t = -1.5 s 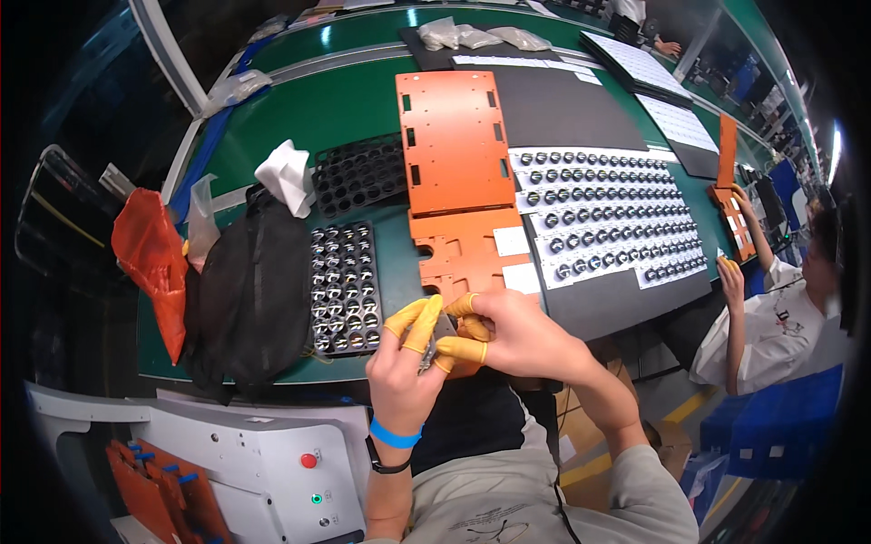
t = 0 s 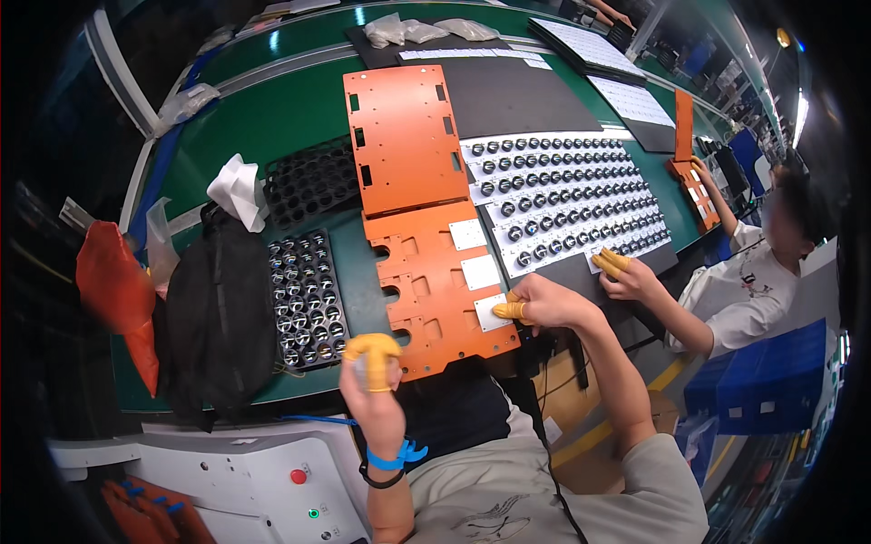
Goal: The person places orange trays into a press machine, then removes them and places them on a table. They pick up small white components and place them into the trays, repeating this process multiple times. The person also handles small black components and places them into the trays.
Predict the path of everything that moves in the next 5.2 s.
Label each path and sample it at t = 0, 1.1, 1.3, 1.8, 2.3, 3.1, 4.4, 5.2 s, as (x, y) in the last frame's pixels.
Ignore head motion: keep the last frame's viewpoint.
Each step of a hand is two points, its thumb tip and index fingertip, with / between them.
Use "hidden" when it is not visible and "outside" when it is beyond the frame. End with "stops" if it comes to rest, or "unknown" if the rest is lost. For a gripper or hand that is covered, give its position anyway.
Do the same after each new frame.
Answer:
white square plate: hidden hidden hidden (318, 431) (325, 436) (352, 410) (366, 384) (404, 349)
left hand: (390, 355)/(393, 343) (489, 365)/(492, 337) (441, 377)/(437, 359) (319, 420)/(325, 387) (325, 425)/(333, 391) (356, 407)/(355, 367) (359, 386)/(345, 344) (394, 355)/(379, 351)
right hand: (494, 310)/(520, 325) (496, 313)/(507, 325) (510, 302)/(522, 306) (328, 345)/(340, 327) (314, 339)/(324, 326) (390, 390)/(370, 368) (393, 396)/(365, 358) (429, 355)/(415, 321)

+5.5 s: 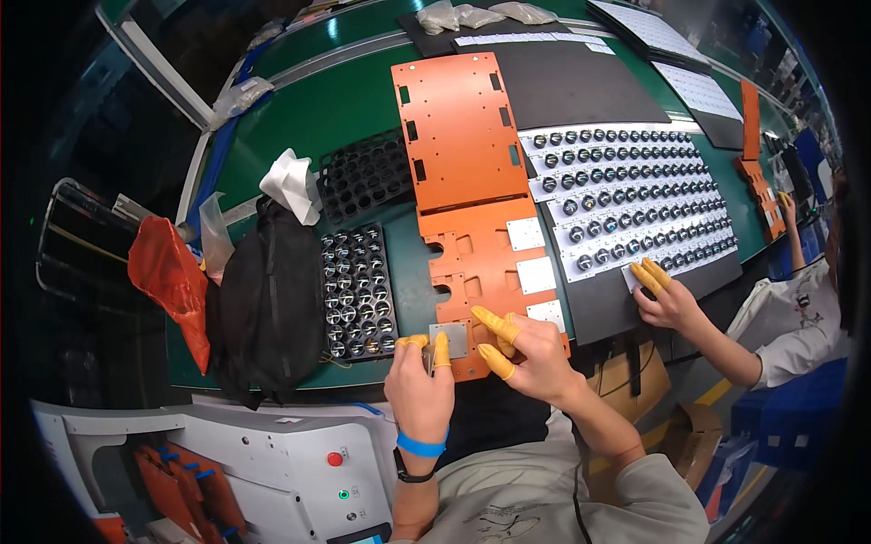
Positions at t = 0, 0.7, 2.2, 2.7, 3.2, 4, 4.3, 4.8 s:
white square plate: hidden hidden (367, 406) (380, 396) (386, 385) (451, 345) (434, 298) (447, 291)
white square plate: hidden hidden hidden hidden hidden (410, 375) (394, 378) (370, 383)
small black round component: hidden hidden (383, 385) (396, 376) (398, 368) hidden hidden hidden
left hand: (440, 341)/(429, 345) (434, 375)/(420, 361) (372, 423)/(369, 361) (419, 422)/(374, 357) (419, 406)/(379, 347) (442, 349)/(428, 331) (424, 302)/(410, 300) (432, 300)/(418, 299)
right hand: (484, 348)/(480, 306) (497, 333)/(507, 284) (394, 403)/(383, 374) (405, 389)/(400, 367) (420, 387)/(406, 361) (455, 358)/(455, 331) (483, 363)/(480, 325) (493, 387)/(487, 341)

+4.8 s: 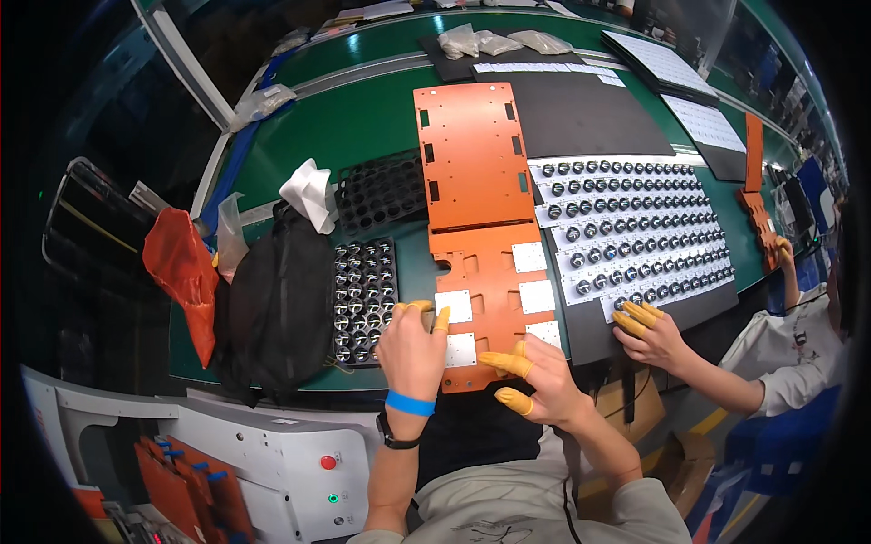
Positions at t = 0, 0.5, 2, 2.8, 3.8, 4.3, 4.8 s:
white square plate: (372, 388) (351, 391) (401, 407) (436, 403) (477, 388) (433, 293) (450, 265)
small black round component: hidden hidden (402, 404) (438, 403) (470, 382) hidden hidden
left hand: (437, 314)/(425, 313) (371, 395)/(353, 371) (420, 432)/(384, 371) (449, 428)/(428, 374) (471, 409)/(452, 362) (428, 297)/(411, 296) (444, 265)/(428, 272)
right hand: (491, 397)/(488, 355) (386, 340)/(388, 315) (426, 410)/(397, 387) (456, 411)/(435, 390) (468, 392)/(458, 365) (482, 362)/(479, 321) (485, 371)/(480, 337)

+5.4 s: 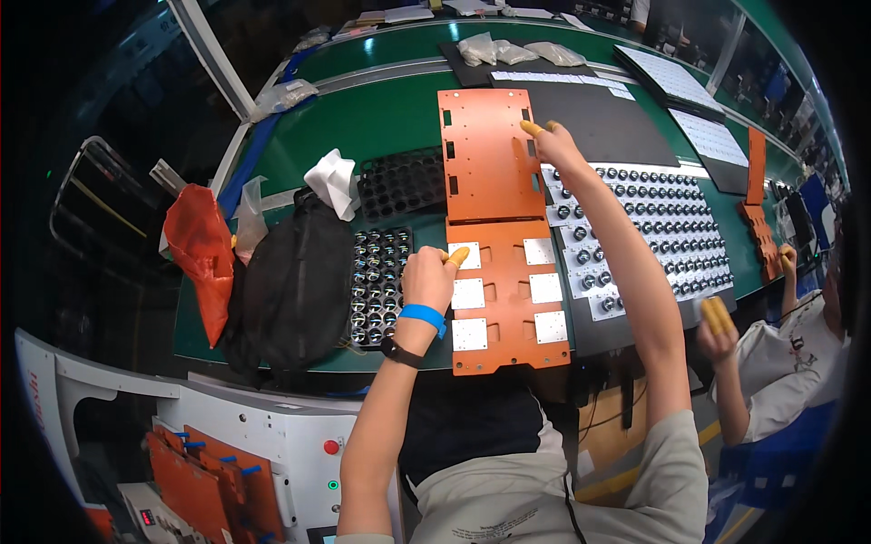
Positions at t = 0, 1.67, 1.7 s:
orange hinged tray: (497, 220) (502, 314) (502, 318)
white square plate: (550, 326) (558, 351) (558, 355)
white square plate: (470, 335) (457, 359) (457, 364)
white square plate: (467, 294) (456, 315) (456, 320)
white square plate: (464, 256) (455, 274) (454, 279)
left hand: (457, 257)/(444, 263) (475, 400)/(452, 379) (476, 405)/(453, 384)
right hand: (527, 124)/(536, 122) (553, 357)/(566, 324) (557, 357)/(562, 327)

